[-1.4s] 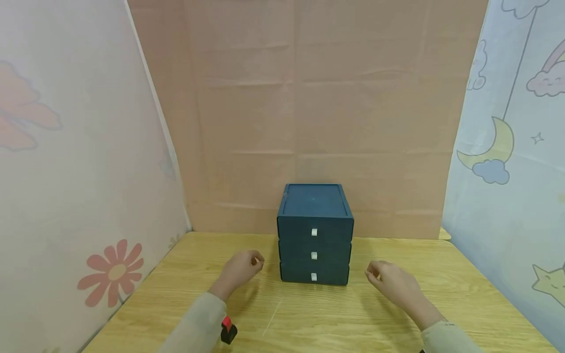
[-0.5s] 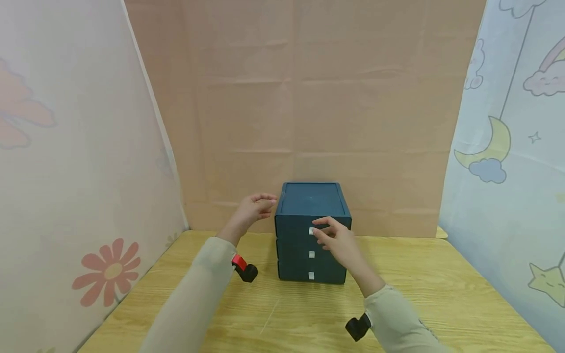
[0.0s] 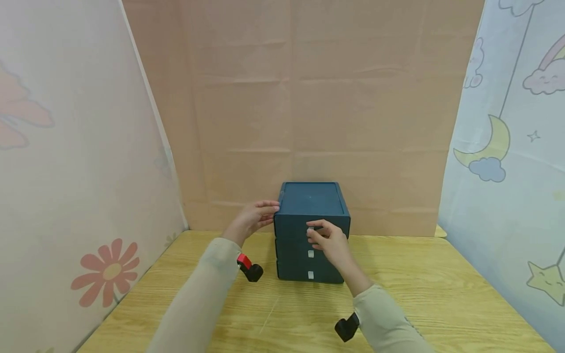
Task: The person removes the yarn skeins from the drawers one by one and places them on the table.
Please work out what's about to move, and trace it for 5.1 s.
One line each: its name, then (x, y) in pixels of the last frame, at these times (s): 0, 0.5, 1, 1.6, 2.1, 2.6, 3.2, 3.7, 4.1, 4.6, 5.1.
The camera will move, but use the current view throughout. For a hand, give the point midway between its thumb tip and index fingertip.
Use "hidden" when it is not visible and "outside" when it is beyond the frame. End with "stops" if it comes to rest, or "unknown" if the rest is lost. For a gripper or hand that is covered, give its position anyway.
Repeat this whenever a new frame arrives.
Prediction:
blue drawer with white pull tab: (311, 227) (311, 227) (310, 226) (312, 226) (313, 237) (313, 252) (311, 265) (312, 271) stops
right hand: (312, 230) (311, 231) (311, 232) (313, 233) (312, 246) (312, 263) (309, 277) (309, 284) (309, 285) (308, 286) (336, 247)

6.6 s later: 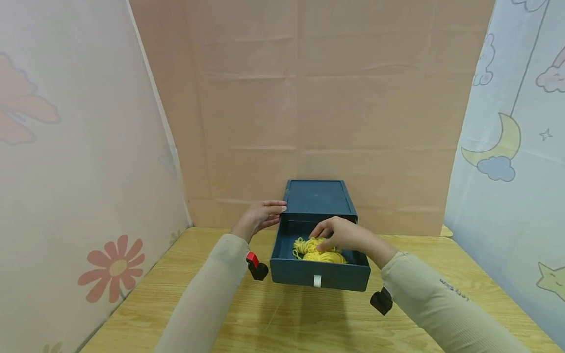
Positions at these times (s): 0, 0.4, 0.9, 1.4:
small loose yellow yarn skein: (314, 246) (318, 243) (333, 208) (371, 201)
right hand: (318, 247) (322, 243) (342, 208) (387, 203)

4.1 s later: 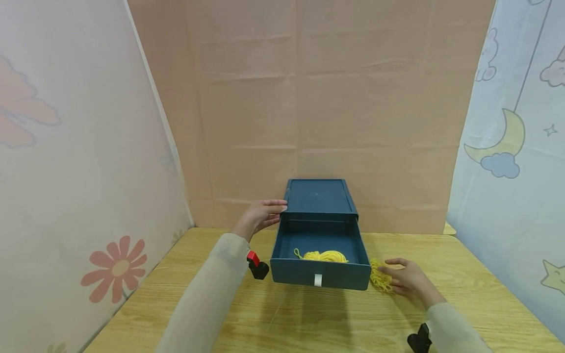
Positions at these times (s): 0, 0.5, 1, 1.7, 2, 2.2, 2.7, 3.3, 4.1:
plump yellow yarn skein: (325, 257) (325, 257) (325, 257) (325, 257) (325, 257) (325, 257) (323, 257) (329, 224) (399, 218)
right hand: (391, 268) (402, 240) (376, 210) (320, 243) (320, 256) (321, 261) (322, 261) (335, 219) (409, 213)

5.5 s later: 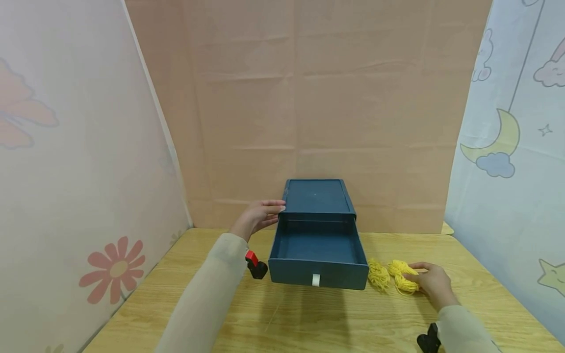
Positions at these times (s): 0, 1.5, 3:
right hand: (414, 274) (412, 271) (377, 238)

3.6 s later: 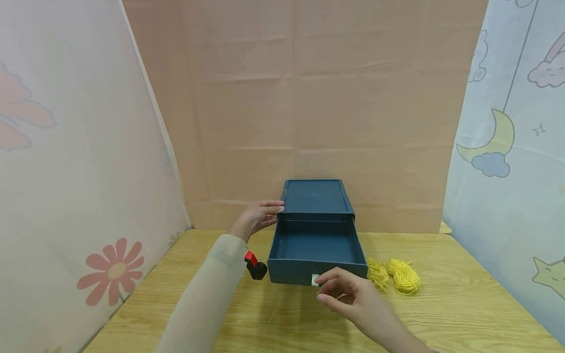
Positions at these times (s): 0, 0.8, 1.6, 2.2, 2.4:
blue drawer with white pull tab: (317, 273) (326, 288) (325, 263) (321, 238) (321, 234)
right hand: (323, 293) (327, 306) (328, 274) (324, 247) (324, 243)

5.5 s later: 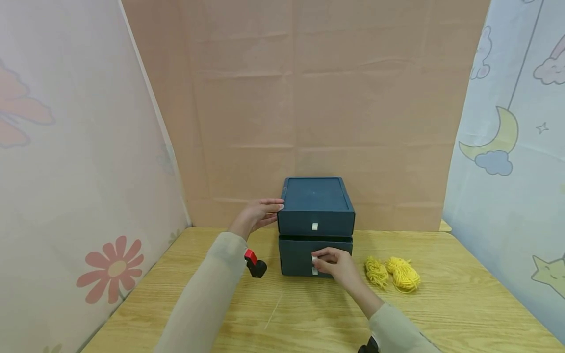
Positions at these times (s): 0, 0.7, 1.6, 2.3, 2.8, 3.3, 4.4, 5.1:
blue drawer with white pull tab: (315, 252) (316, 264) (317, 278) (318, 287) stops
right hand: (318, 262) (318, 274) (318, 292) (319, 302) (319, 304) (324, 306) (330, 239) (316, 261)

